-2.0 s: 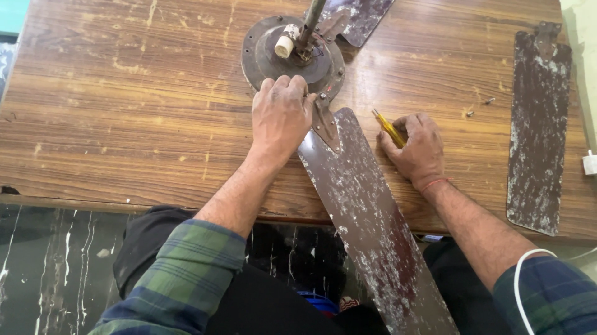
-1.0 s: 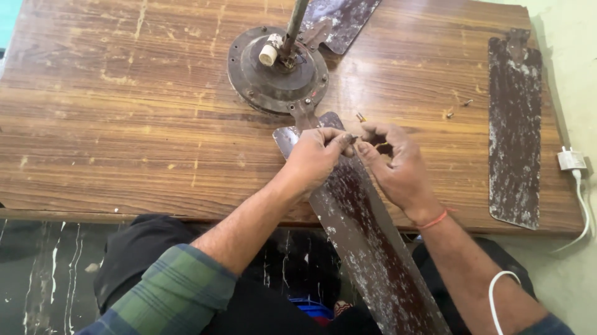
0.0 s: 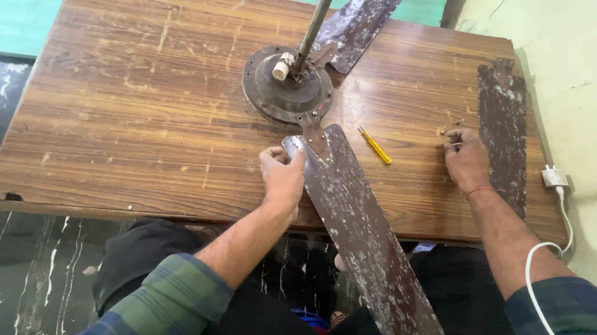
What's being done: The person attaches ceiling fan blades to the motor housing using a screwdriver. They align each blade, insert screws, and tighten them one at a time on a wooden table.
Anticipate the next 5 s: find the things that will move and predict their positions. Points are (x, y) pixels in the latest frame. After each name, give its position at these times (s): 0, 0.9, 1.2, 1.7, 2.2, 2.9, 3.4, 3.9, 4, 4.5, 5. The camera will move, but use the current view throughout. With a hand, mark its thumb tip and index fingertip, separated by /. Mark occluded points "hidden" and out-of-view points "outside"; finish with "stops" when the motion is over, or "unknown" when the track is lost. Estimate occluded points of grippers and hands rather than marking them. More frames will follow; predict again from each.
worn brown fan blade: (364, 234) (367, 230) (367, 228) (366, 228) (365, 227) (367, 226) (364, 228) (357, 219) (344, 199) (274, 168) (234, 146)
left hand: (303, 152)/(283, 149) (325, 165)/(331, 172) (325, 165)/(331, 174) (325, 165)/(330, 171) (325, 166)/(331, 175) (327, 165)/(328, 171) (327, 165)/(332, 173) (327, 156)/(327, 163) (316, 143)/(323, 146) (173, 96)/(191, 87) (139, 120)/(154, 108)
right hand: (446, 142)/(451, 136) (322, 108)/(329, 111) (315, 115)/(323, 113) (315, 115)/(319, 115) (318, 114)/(321, 109) (323, 117)/(318, 113) (314, 113)/(324, 114) (367, 119)/(370, 112) (389, 127)/(389, 119) (423, 151)/(416, 148) (401, 144)/(406, 146)

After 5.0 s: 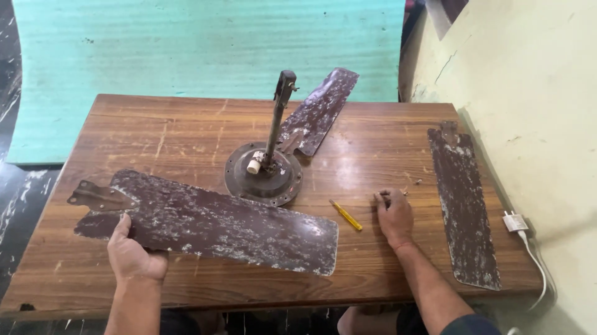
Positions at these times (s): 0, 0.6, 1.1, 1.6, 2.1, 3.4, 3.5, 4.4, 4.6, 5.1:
worn brown fan blade: (213, 223) (239, 228) (289, 250) (354, 215) (466, 187) (460, 197) stops
worn brown fan blade: (319, 112) (319, 112) (319, 112) (319, 112) (319, 112) (333, 99) (336, 96) (406, 183) (402, 216) (361, 283)
yellow screwdriver: (347, 216) (347, 216) (347, 216) (347, 216) (347, 216) (343, 226) (341, 239) (424, 179) (412, 204) (391, 284)
left hand: (124, 214)/(138, 201) (154, 206)/(168, 194) (209, 225)/(224, 217) (293, 202)/(297, 200) (276, 155)/(248, 136) (258, 150)/(248, 152) (256, 154)/(247, 155) (262, 163)/(256, 156) (261, 164)/(256, 165) (270, 178)/(243, 158)
right hand: (377, 194)/(383, 195) (373, 195)/(380, 193) (337, 305)/(335, 243) (396, 289)/(403, 238) (441, 216)/(467, 205) (346, 233)/(353, 231) (344, 244)/(350, 239) (433, 184)/(440, 173) (425, 206)/(431, 204) (405, 290)/(411, 281)

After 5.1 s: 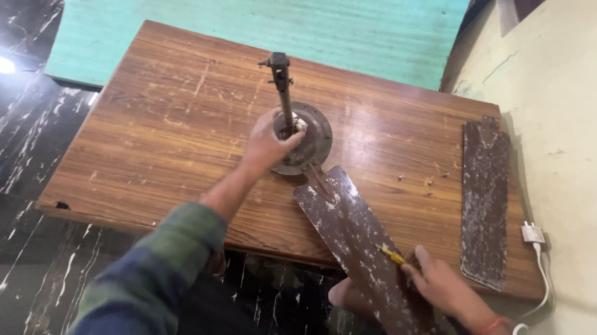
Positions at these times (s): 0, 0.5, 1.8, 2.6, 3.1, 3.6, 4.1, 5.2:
worn brown fan blade: (364, 251) (368, 254) (369, 238) (371, 238) stops
yellow screwdriver: (394, 256) (374, 202) (312, 147) (316, 145) (315, 144) (315, 145) (307, 148) (300, 150)
left hand: (301, 136)/(279, 111) (301, 185)/(302, 185) (318, 166)/(324, 169) stops
right hand: (404, 266)/(411, 260) (384, 209)/(389, 206) (316, 144)/(333, 139) (323, 145)/(332, 142) (322, 143)/(338, 141) (328, 139)/(333, 143) (318, 146)/(325, 140) (308, 151)/(308, 147)

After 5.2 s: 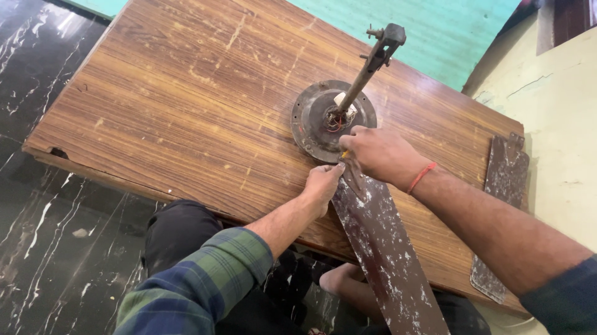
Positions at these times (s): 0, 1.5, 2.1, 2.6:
left hand: (343, 165)/(343, 171) (341, 164)/(343, 171) (342, 163)/(324, 167) (343, 161)/(324, 166)
right hand: (347, 153)/(346, 147) (348, 150)/(361, 146) stops

